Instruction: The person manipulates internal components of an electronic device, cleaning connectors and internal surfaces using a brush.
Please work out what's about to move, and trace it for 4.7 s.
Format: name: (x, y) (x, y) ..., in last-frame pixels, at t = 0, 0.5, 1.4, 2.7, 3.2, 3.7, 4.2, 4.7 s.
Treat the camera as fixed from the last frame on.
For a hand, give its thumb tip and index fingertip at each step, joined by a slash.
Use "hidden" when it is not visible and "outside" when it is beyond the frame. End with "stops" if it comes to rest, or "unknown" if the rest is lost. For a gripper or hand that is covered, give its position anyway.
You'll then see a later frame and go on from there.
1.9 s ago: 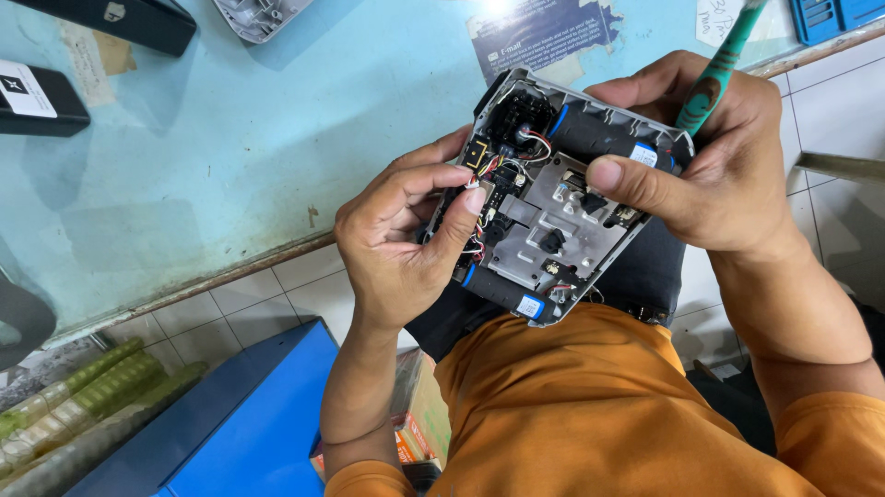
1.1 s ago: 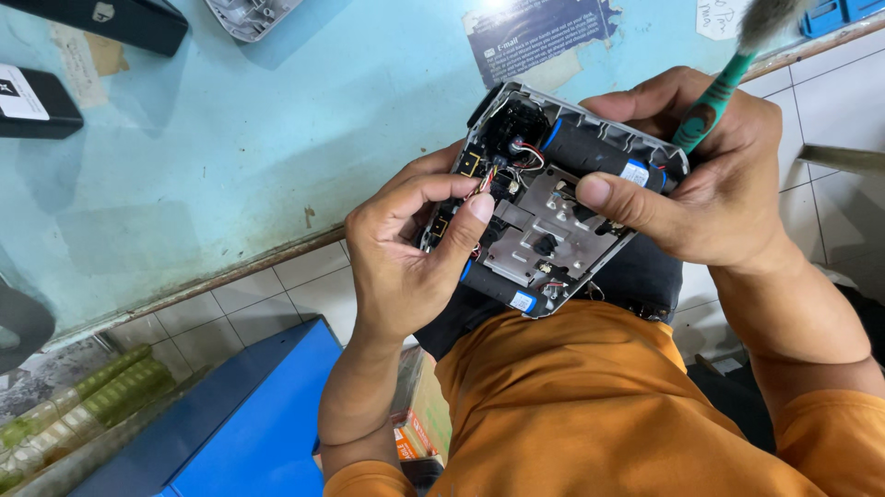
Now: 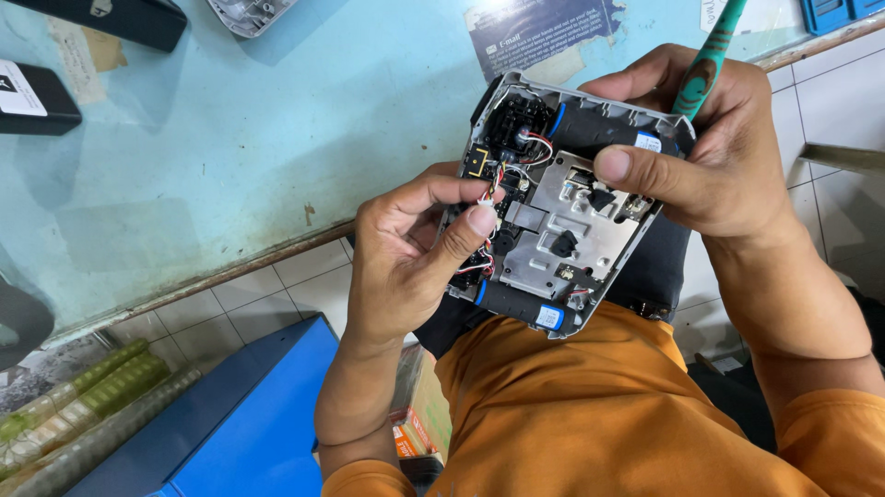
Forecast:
opened grey electronic controller: (561, 206) (526, 181) (530, 158) (536, 168) (535, 168) (530, 162) (549, 190) (543, 195)
green toothbrush: (709, 58) (615, 192) (576, 169) (574, 185) (577, 182) (590, 170) (763, 83) (737, 86)
left hand: (489, 211)/(494, 191) (478, 197)/(479, 174) (460, 165)/(448, 159) (456, 184)/(445, 171) (455, 180)/(446, 175) (452, 176)/(441, 162) (465, 218)/(451, 207) (465, 227)/(450, 213)
right hand: (599, 165)/(599, 102) (640, 208)/(633, 173) (614, 178)/(570, 151) (610, 204)/(580, 170) (616, 193)/(593, 164) (612, 189)/(592, 158) (659, 133)/(639, 48) (637, 123)/(602, 112)

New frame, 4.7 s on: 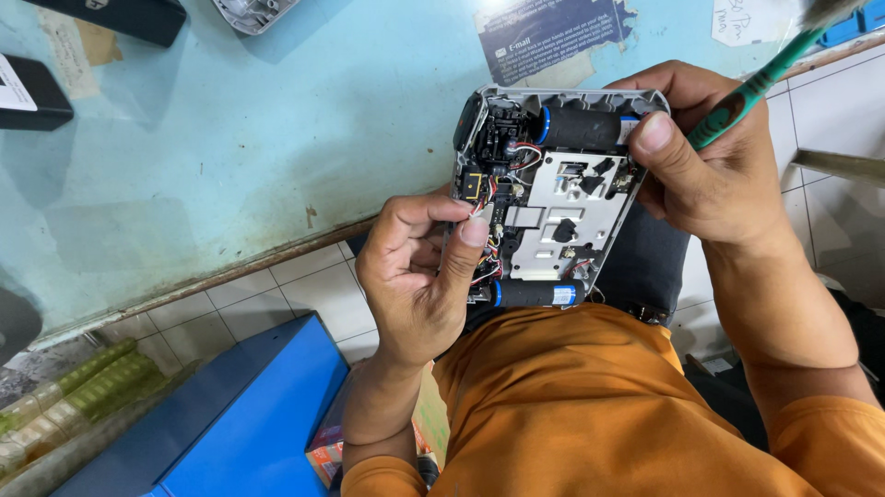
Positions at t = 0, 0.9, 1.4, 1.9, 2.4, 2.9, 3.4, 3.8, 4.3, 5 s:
opened grey electronic controller: (553, 196) (542, 179) (489, 96) (511, 123) (523, 122) (525, 124) (523, 125) (524, 124) (524, 119) (518, 125)
green toothbrush: (747, 94) (710, 49) outside outside (630, 105) (642, 89) (640, 87) (644, 76) hidden hidden
black squeeze bottle with yellow nozzle: hidden hidden hidden (652, 33) (603, 219) (608, 208) (607, 207) (611, 201) hidden hidden
left hand: (475, 226)/(460, 212) (500, 221)/(488, 115) (461, 128)/(444, 48) (452, 117)/(468, 69) (457, 112)/(485, 80) (461, 115)/(491, 86) (455, 114)/(489, 85) (454, 112)/(487, 84) (451, 104)/(481, 62) (444, 109)/(475, 66)
right hand: (650, 127)/(611, 116) (621, 73)/(593, 86) unknown

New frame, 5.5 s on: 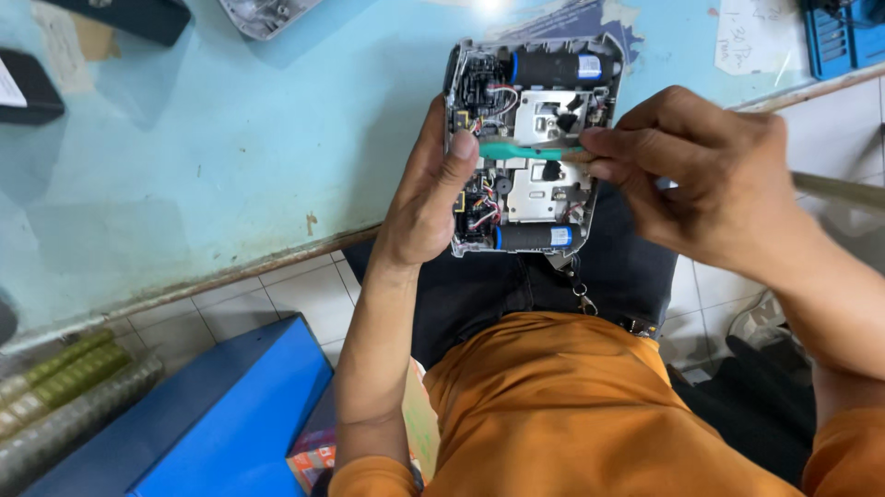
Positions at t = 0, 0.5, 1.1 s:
green toothbrush: (581, 155) (580, 159) (603, 149)
right hand: (589, 160)/(581, 134) (587, 155)/(576, 132) (611, 163)/(617, 147)

